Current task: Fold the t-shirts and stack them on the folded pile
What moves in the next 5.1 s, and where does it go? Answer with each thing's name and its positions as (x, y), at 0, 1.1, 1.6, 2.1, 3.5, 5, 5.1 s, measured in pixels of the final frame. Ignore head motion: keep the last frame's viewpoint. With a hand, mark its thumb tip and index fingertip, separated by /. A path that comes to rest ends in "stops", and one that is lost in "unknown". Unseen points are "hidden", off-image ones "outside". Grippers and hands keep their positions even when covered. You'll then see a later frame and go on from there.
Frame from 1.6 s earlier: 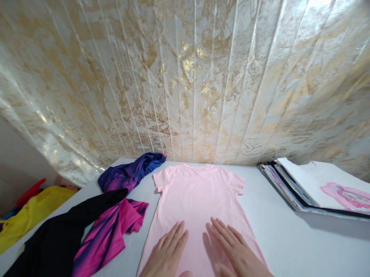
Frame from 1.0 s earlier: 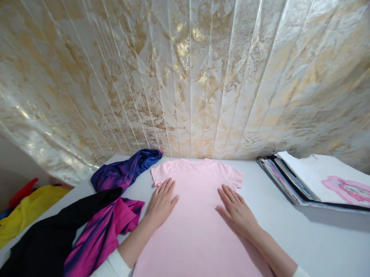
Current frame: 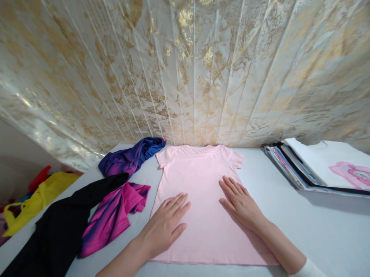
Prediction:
left hand: (184, 225)/(193, 207) (184, 261)/(184, 269) (172, 242)/(180, 242) (197, 241)/(207, 217) unknown
right hand: (222, 199)/(220, 183) (206, 261)/(199, 268) (215, 242)/(203, 241) (227, 218)/(222, 195) (239, 181)/(232, 170) (215, 156)/(218, 150) (215, 155)/(218, 149)

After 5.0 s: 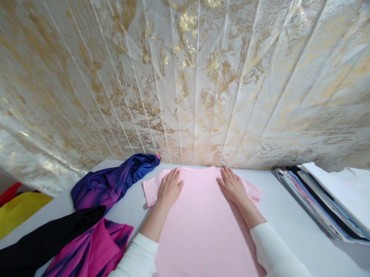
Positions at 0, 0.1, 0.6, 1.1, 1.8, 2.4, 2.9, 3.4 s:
light pink t-shirt: (201, 225) (201, 225) (201, 225) (201, 225) (206, 212) (211, 217) stops
left hand: (180, 180)/(180, 171) (178, 180)/(180, 171) (176, 243)/(176, 217) (154, 245)/(155, 220) (136, 261)/(146, 229) unknown
right hand: (219, 178)/(221, 170) (218, 178)/(221, 170) (214, 238)/(213, 211) (229, 241)/(229, 215) (140, 201)/(146, 190) (177, 176)/(180, 173) (190, 181)/(193, 178) (193, 179)/(194, 184)

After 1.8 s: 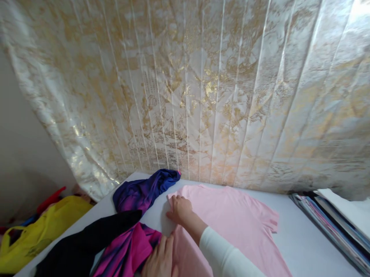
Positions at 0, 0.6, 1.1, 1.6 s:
light pink t-shirt: (224, 231) (229, 237) stops
right hand: (168, 209)/(172, 200) (198, 191)/(199, 188) (209, 197)/(211, 195) (211, 195)/(212, 200)

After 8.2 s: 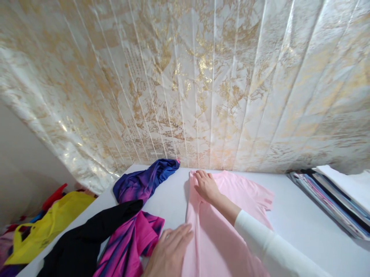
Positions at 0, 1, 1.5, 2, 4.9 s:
light pink t-shirt: (224, 223) (232, 223) (230, 224) hidden (231, 237)
right hand: (196, 186)/(193, 177) (215, 255)/(195, 237) outside/(189, 256) unknown

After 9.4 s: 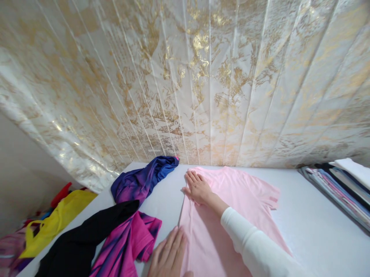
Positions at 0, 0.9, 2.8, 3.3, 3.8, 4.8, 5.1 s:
light pink t-shirt: (225, 220) (227, 219) (230, 228) (230, 230) (230, 230) (226, 217) (226, 217)
left hand: (189, 265)/(191, 238) (184, 223)/(187, 225) unknown
right hand: (182, 188)/(185, 175) (190, 188)/(185, 180) (184, 265)/(187, 267) (182, 261)/(182, 262) (202, 232)/(190, 233) (184, 181)/(184, 171) (206, 176)/(203, 168)

